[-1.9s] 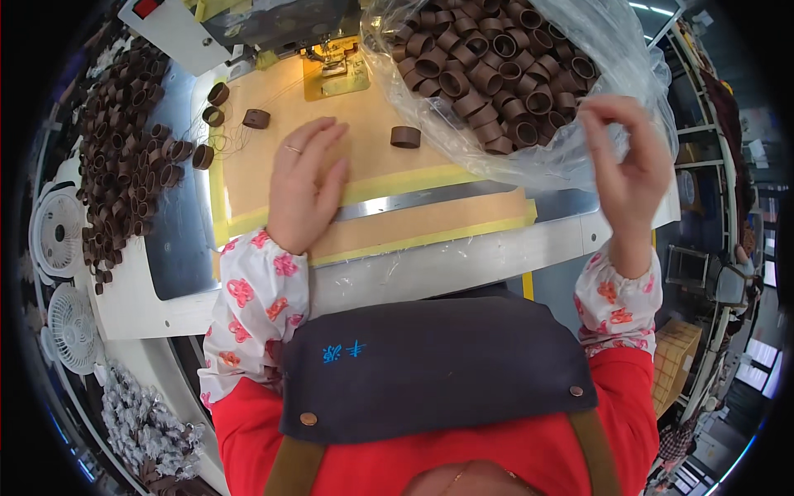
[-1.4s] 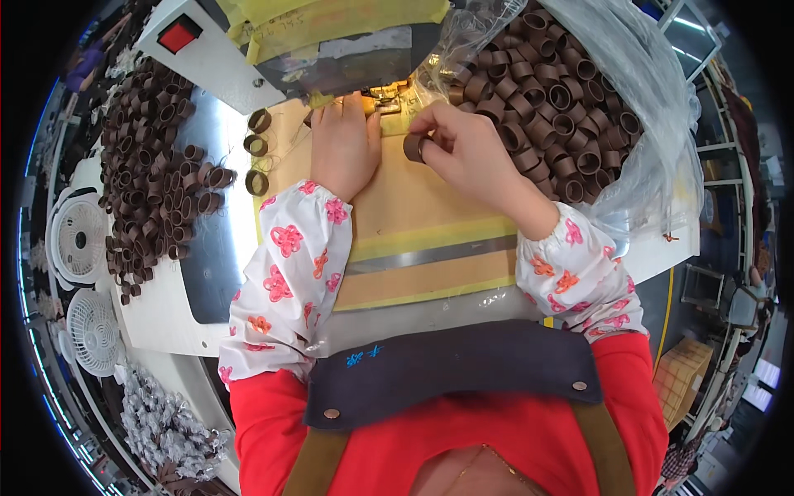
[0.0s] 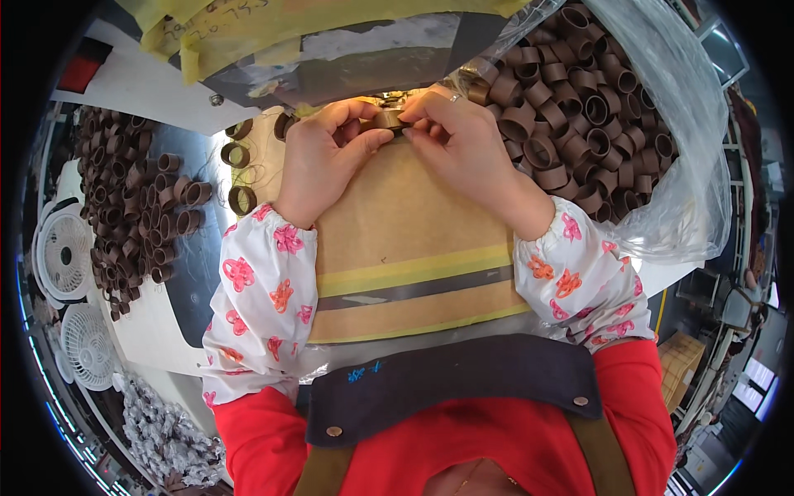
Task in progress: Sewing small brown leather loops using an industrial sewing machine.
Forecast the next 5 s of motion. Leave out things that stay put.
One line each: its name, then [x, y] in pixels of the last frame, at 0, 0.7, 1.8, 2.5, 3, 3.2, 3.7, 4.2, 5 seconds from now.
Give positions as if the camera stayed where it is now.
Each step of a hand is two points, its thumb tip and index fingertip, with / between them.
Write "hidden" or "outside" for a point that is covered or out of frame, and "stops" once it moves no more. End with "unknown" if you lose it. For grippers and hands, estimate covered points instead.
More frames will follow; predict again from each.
brown leather loop: [388, 122] [389, 108] [384, 109] [387, 106] [398, 140] [389, 178] [387, 125] [389, 111] [388, 110]
left hand: [384, 133]/[370, 116] [383, 116]/[366, 109] [381, 114]/[357, 126] [381, 117]/[359, 117] [397, 147]/[386, 147] [396, 136]/[392, 138] [377, 140]/[372, 124] [378, 116]/[366, 105] [376, 113]/[365, 105]
right hand: [413, 131]/[415, 121] [413, 109]/[419, 105] [409, 111]/[413, 110] [407, 110]/[415, 107] [410, 148]/[406, 137] [406, 198]/[394, 182] [412, 133]/[412, 124] [417, 110]/[417, 106] [410, 108]/[415, 107]

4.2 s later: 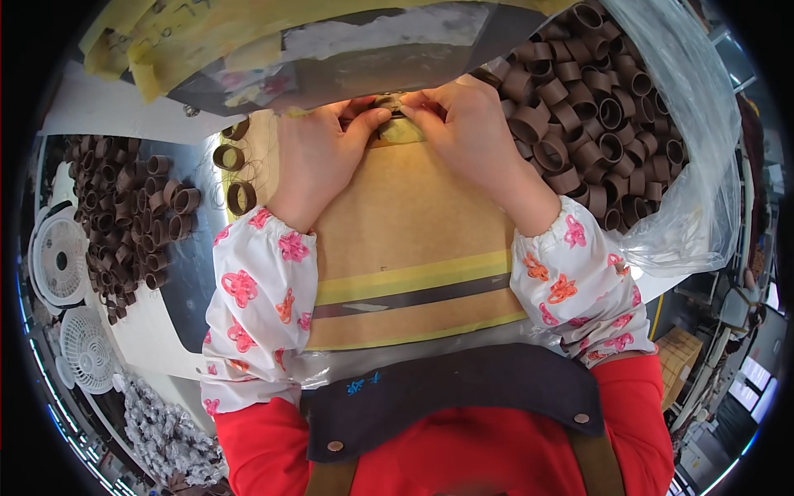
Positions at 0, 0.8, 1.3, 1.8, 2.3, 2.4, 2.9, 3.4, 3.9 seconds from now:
brown leather loop: [391, 108] [389, 106] [391, 105] [290, 152] stops
brown leather loop: hidden hidden hidden hidden [405, 140] [406, 140] [390, 143] [407, 120] [389, 118]
brown leather loop: [234, 126] [234, 126] [234, 126] [235, 165] stops
left hand: [379, 112]/[365, 100] [377, 109]/[364, 100] [382, 110]/[361, 107] [277, 169]/[267, 181] [373, 127]/[369, 94] [370, 129]/[365, 99] [372, 140]/[381, 120] [399, 144]/[383, 120] [390, 127]/[371, 111]
right hand: [420, 107]/[421, 103] [413, 105]/[418, 104] [413, 105]/[416, 101] [532, 113]/[530, 103] [421, 133]/[413, 132] [419, 133]/[415, 132] [411, 139]/[410, 130] [417, 123]/[423, 107] [413, 127]/[421, 125]

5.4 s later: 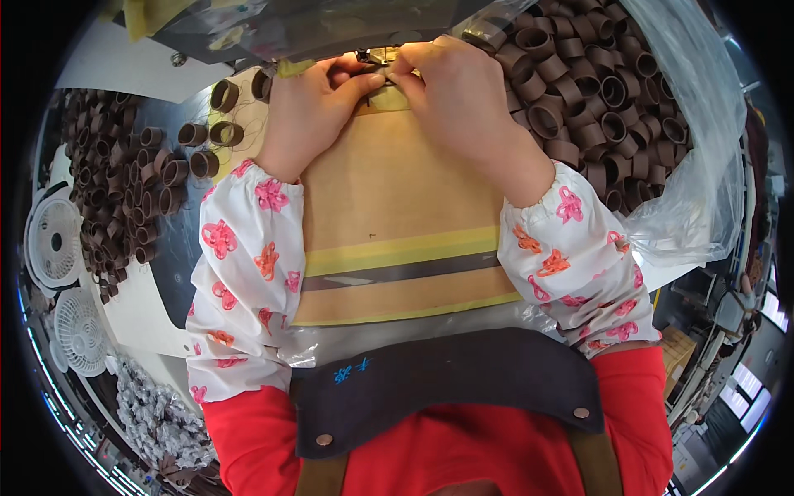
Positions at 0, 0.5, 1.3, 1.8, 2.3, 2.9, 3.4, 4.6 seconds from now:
brown leather loop: [386, 78] [391, 115] [393, 98] [387, 72] [387, 70] [388, 75] [387, 73] [263, 88]
left hand: [375, 76]/[355, 75] [383, 122]/[356, 107] [363, 102]/[365, 87] [374, 86]/[359, 73] [377, 78]/[360, 74] [374, 77]/[362, 70] [377, 77]/[357, 75] [376, 97]/[361, 77]
right hand: [400, 71]/[411, 68] [404, 110]/[410, 103] [404, 122]/[394, 103] [414, 77]/[422, 77] [412, 73]/[420, 72] [409, 69]/[414, 68] [407, 71]/[411, 67] [410, 97]/[414, 75]

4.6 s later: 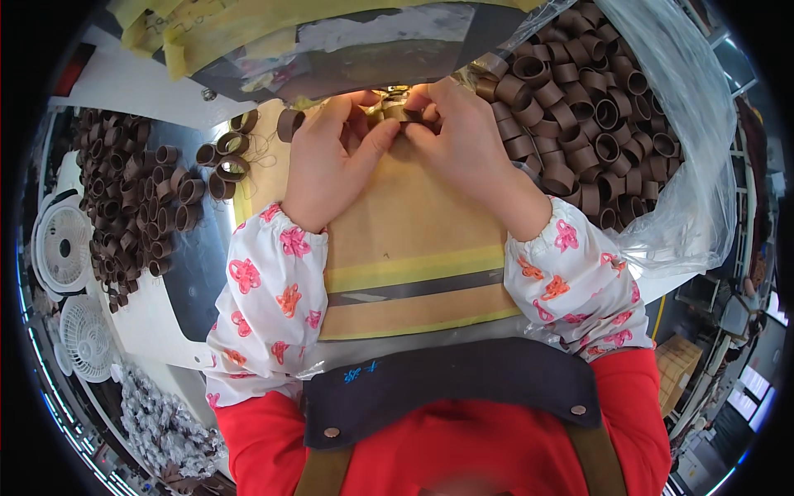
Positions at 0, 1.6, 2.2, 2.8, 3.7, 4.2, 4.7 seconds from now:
brown leather loop: [397, 117] [394, 101] [398, 132] [385, 195] [395, 102] [400, 102] [393, 102]
left hand: [386, 124]/[372, 105] [384, 105]/[367, 101] [397, 135]/[373, 124] [399, 128]/[402, 127] [387, 110]/[373, 102] stops
right hand: [417, 125]/[422, 104] [418, 104]/[422, 102] [415, 125]/[424, 119] [412, 204]/[397, 197] [423, 103]/[423, 100] [422, 102]/[424, 99] [420, 94]/[421, 92]

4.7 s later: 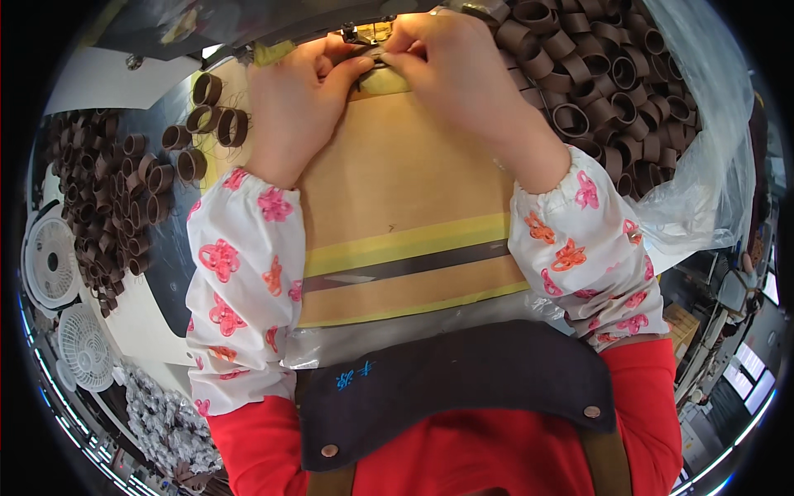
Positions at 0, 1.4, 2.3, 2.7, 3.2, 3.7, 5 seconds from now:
brown leather loop: [376, 57] [247, 83] stops
brown leather loop: hidden [400, 74] [384, 73] [383, 58] [383, 57] [382, 57] hidden
left hand: [368, 61]/[352, 55] [361, 71]/[344, 40] [377, 82]/[358, 70] [369, 64]/[355, 56] [371, 62]/[351, 58] [366, 61]/[351, 55] [380, 90]/[386, 87]
right hand: [408, 44]/[408, 41] [421, 71]/[427, 56] [411, 82]/[408, 71] [407, 52]/[414, 48] [402, 52]/[410, 48] [405, 51]/[411, 51] [380, 167]/[373, 162]

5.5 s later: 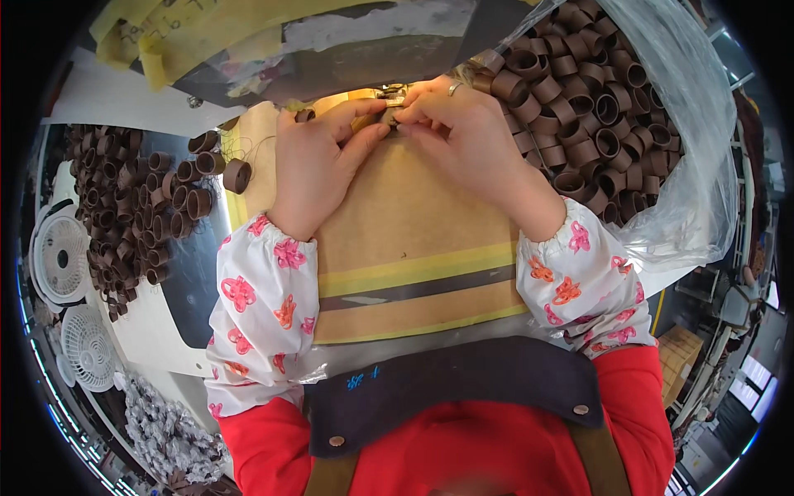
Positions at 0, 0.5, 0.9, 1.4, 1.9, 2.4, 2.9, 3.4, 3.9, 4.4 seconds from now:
brown leather loop: [391, 119] [390, 99] [395, 104] [391, 102] [389, 99] [280, 126] stops
brown leather loop: hidden hidden hidden hidden hidden [585, 138] [435, 153] [397, 132] [396, 119] [394, 102]
left hand: [381, 132]/[371, 112] [384, 109]/[365, 101] [383, 106]/[362, 99] [383, 105]/[362, 100] [381, 107]/[355, 110] [252, 179]/[243, 184] [369, 111]/[355, 90] [375, 134]/[376, 118] [386, 130]/[375, 109] [382, 110]/[362, 101]
right hand: [413, 125]/[418, 120] [417, 100]/[422, 98] [417, 98]/[421, 98] [412, 99]/[416, 94] [404, 102]/[411, 94] [585, 142]/[588, 131] [464, 135]/[457, 127] [413, 121]/[410, 109] [417, 126]/[422, 120] [412, 104]/[420, 105]

